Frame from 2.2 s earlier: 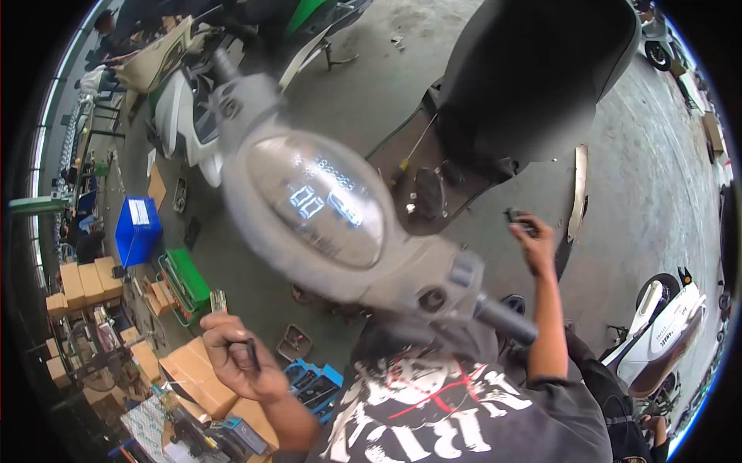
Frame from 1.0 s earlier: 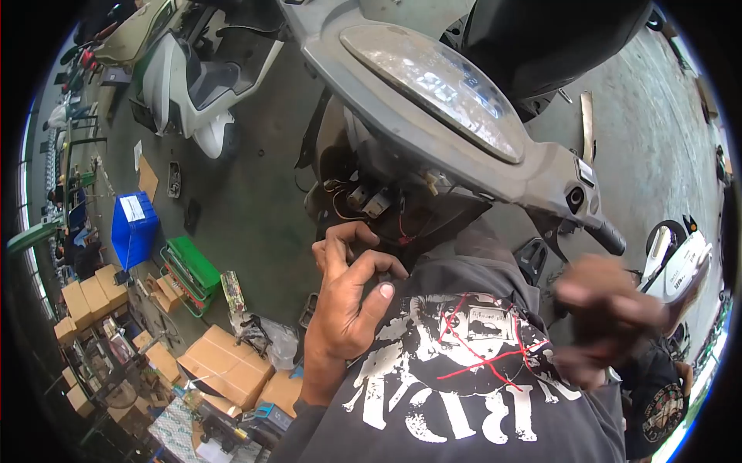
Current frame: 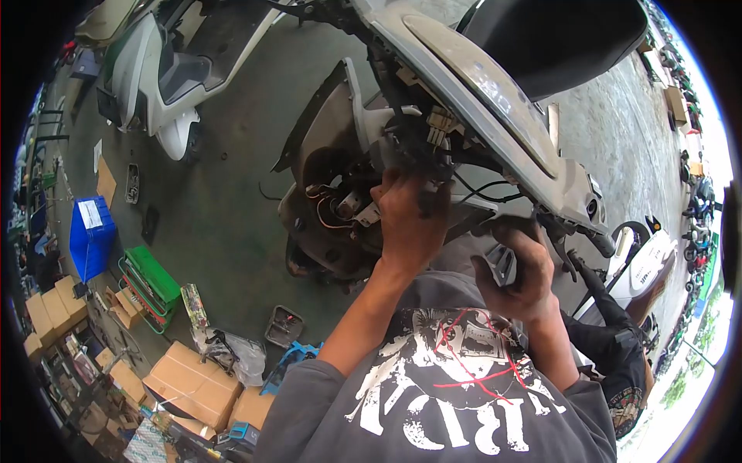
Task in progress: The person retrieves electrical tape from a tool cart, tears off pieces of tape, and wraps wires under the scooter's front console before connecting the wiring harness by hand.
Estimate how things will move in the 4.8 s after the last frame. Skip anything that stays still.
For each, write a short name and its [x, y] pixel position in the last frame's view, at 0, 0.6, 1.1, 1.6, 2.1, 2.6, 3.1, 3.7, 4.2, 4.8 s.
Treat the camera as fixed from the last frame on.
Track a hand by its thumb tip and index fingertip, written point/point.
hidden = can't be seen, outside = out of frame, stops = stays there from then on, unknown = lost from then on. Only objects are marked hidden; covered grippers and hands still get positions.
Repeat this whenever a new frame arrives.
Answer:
wire bundle with small white connector: [442, 185] [428, 199] [424, 196] [429, 189] [431, 194] [430, 196] [426, 199] [427, 195] [431, 199] [430, 203]
left hand: [442, 189]/[439, 170] [405, 210]/[405, 196] [400, 191]/[405, 182] [405, 200]/[398, 192] [395, 193]/[391, 183] [408, 200]/[409, 190] [412, 203]/[414, 190] [415, 207]/[415, 192] [417, 212]/[414, 196] [411, 204]/[410, 192]
right hand: [480, 255]/[499, 227] [435, 214]/[440, 188] [429, 195]/[445, 170] [425, 215]/[426, 193] [422, 193]/[435, 149] [439, 206]/[437, 153] [439, 195]/[429, 148] [437, 191]/[434, 147] [438, 193]/[442, 147] [443, 190]/[461, 160]

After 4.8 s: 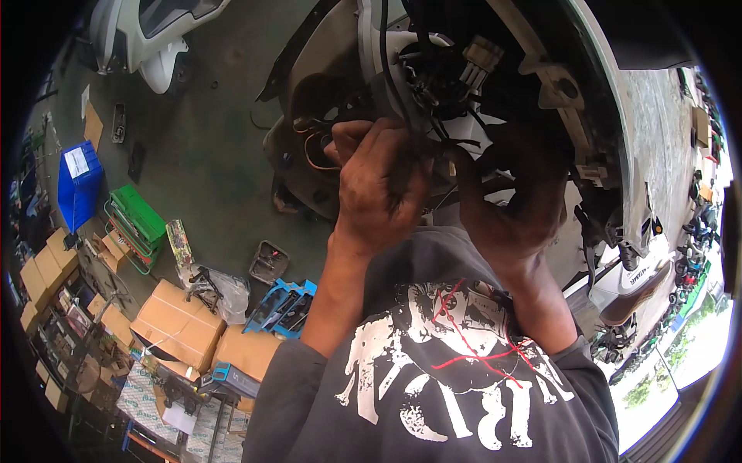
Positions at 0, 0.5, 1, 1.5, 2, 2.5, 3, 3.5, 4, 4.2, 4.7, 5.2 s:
wire bundle with small white connector: [446, 162] [438, 161] [442, 162] [453, 167] [460, 163] [452, 162] [455, 149] [443, 159] [439, 156] [438, 157] [443, 158] [446, 159]
left hand: [421, 161]/[423, 147] [425, 164]/[420, 150] [427, 163]/[427, 157] [441, 169]/[440, 156] [445, 169]/[447, 159] [434, 169]/[436, 156] [423, 175]/[424, 161] [400, 176]/[397, 161] [419, 180]/[416, 162] [418, 181]/[418, 162] [418, 183]/[415, 171] [435, 193]/[422, 173]
right hand: [468, 152]/[505, 120] [454, 170]/[469, 143] [460, 166]/[466, 134] [471, 157]/[457, 110] [481, 149]/[467, 99] [486, 157]/[499, 101] [452, 189]/[494, 131] [474, 169]/[472, 142] [443, 180]/[482, 124] [444, 173]/[477, 122] [470, 182]/[457, 144] [462, 209]/[454, 186]

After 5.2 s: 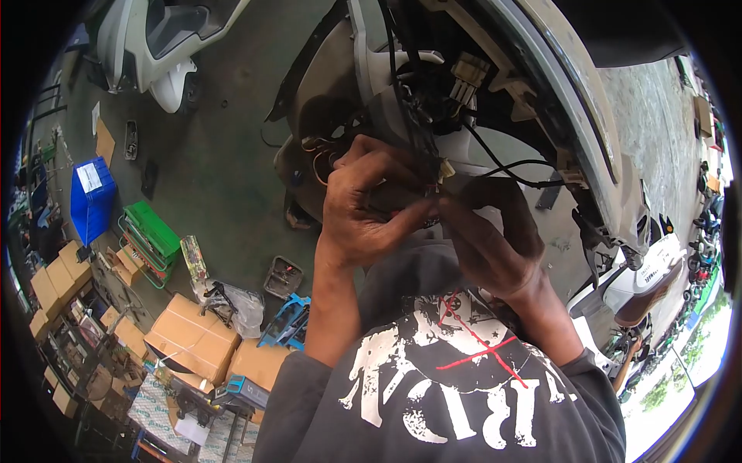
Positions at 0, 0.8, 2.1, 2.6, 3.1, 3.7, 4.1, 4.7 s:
left hand: [433, 208]/[419, 189] [439, 197]/[423, 188] [411, 179]/[405, 166] [420, 181]/[413, 168] [417, 184]/[425, 165] [416, 207]/[435, 193] [413, 199]/[427, 198] [434, 187]/[405, 152]
right hand: [461, 222]/[448, 201] [467, 178]/[468, 166] [456, 180]/[460, 147] [459, 179]/[454, 121] [452, 180]/[444, 123] [454, 194]/[446, 133] [451, 198]/[466, 169] [458, 194]/[470, 165]

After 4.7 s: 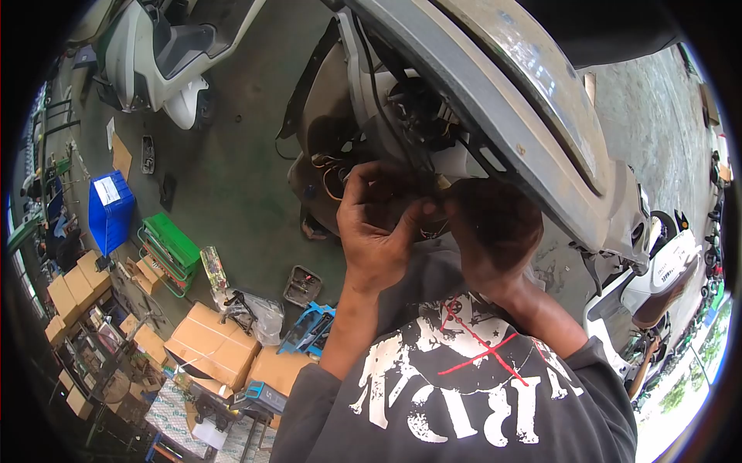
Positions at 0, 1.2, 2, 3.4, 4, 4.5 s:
wire bundle with small white connector: [439, 186] [430, 195] [427, 200] [434, 200] [430, 201] hidden
left hand: [429, 205]/[399, 173] [418, 199]/[390, 178] [407, 200]/[398, 178] [415, 198]/[380, 163] [413, 198]/[377, 170] [314, 285]/[290, 279]
right hand: [454, 210]/[463, 182] [443, 208]/[452, 180] [444, 206]/[438, 156] [460, 242]/[461, 199] [536, 242]/[538, 223] [512, 113]/[509, 104]

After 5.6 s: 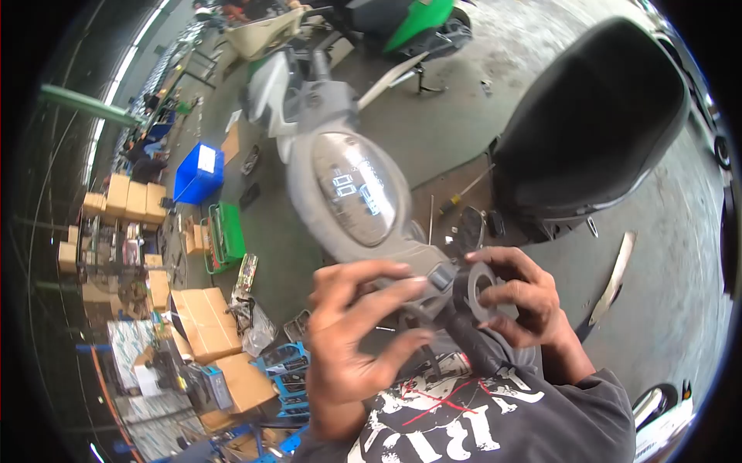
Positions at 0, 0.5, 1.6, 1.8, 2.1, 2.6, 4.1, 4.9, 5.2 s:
black electrical tape roll: [477, 292] [455, 338] [498, 323] [536, 367] [599, 446] [588, 446] hidden hidden hidden
strip of black tape: hidden hidden [455, 339] hidden hidden hidden [257, 309] [289, 288] [335, 291]
left hand: [433, 332]/[404, 285] [412, 373]/[403, 345] [449, 350]/[432, 343] [438, 411]/[424, 417] outside outside [257, 321]/[242, 304] [287, 289]/[283, 280] [331, 299]/[329, 289]
right hand: [477, 324]/[480, 298] [462, 351]/[465, 349] [480, 364]/[512, 337] [510, 401]/[553, 370] outside [596, 447]/[593, 455] [266, 326]/[269, 288] [294, 287]/[295, 279] [338, 295]/[347, 288]

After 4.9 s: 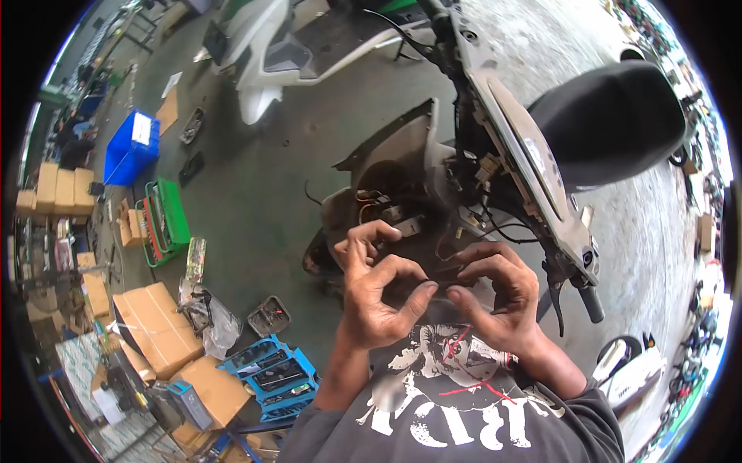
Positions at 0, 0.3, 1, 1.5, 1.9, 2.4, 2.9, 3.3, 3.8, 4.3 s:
strip of black tape: [442, 292] [471, 281] [479, 228] [483, 227] [482, 223] hidden hidden hidden hidden hidden
wire bundle with small white connector: [456, 231] [456, 231] [459, 230] [464, 226] [459, 219] [469, 225] [468, 228] [477, 228] [477, 229] [469, 228]
left hand: [432, 292]/[421, 280] [463, 292]/[453, 280] [464, 239]/[470, 230] [472, 230]/[474, 219] [475, 219]/[470, 207] [464, 222]/[467, 210] [458, 221]/[462, 214] [466, 231]/[473, 225] [457, 233]/[460, 226] [451, 225]/[454, 217]
right hand: [454, 289]/[463, 277] [484, 286]/[498, 276] [496, 245]/[503, 235] [495, 235]/[501, 227] [489, 229]/[500, 219] [491, 228]/[499, 216] [492, 226]/[494, 222] [491, 230]/[495, 229] [493, 228]/[488, 220] [474, 232]/[471, 220]

